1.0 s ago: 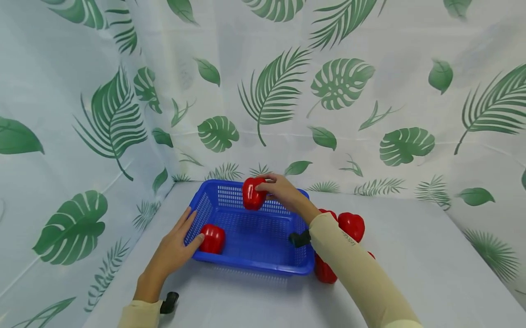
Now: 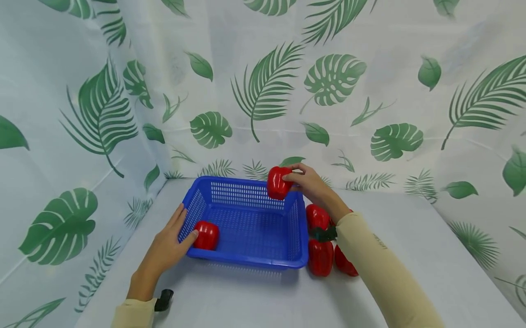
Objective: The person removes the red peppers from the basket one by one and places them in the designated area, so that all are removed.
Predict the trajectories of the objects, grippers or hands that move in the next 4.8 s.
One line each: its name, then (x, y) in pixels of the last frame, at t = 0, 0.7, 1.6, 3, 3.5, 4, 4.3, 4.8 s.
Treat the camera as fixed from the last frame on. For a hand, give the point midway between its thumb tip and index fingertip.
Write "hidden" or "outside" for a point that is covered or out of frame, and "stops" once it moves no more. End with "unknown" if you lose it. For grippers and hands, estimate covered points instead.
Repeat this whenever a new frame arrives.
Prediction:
red bell pepper: (279, 183) (303, 187) (339, 191) (375, 213) (371, 222) stops
right hand: (293, 174) (319, 177) (353, 181) (390, 204) (384, 212) (381, 213) (386, 203) (388, 184)

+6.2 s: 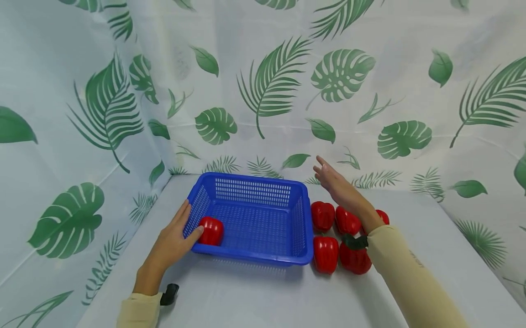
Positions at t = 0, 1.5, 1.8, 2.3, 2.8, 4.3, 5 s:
red bell pepper: (210, 231) (210, 231) (210, 231) (210, 231) (210, 231) (212, 225) (229, 209)
right hand: (326, 162) (252, 181) (240, 186) (224, 202) (222, 211) (222, 214) (240, 199)

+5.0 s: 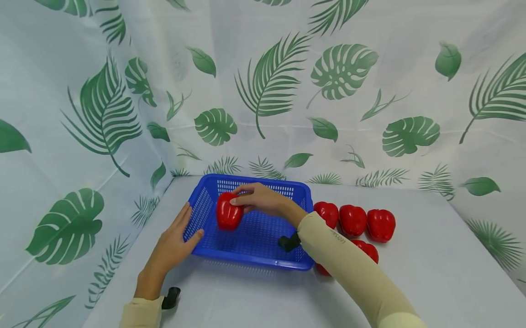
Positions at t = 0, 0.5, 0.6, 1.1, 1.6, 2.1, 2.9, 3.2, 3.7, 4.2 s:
red bell pepper: (229, 211) (244, 206) (247, 204) (265, 202) (285, 200) (306, 203) (347, 216) (365, 222) (393, 238) (396, 257)
right hand: (240, 201) (256, 194) (259, 193) (278, 188) (298, 188) (319, 190) (360, 204) (376, 210) (406, 227) (410, 244)

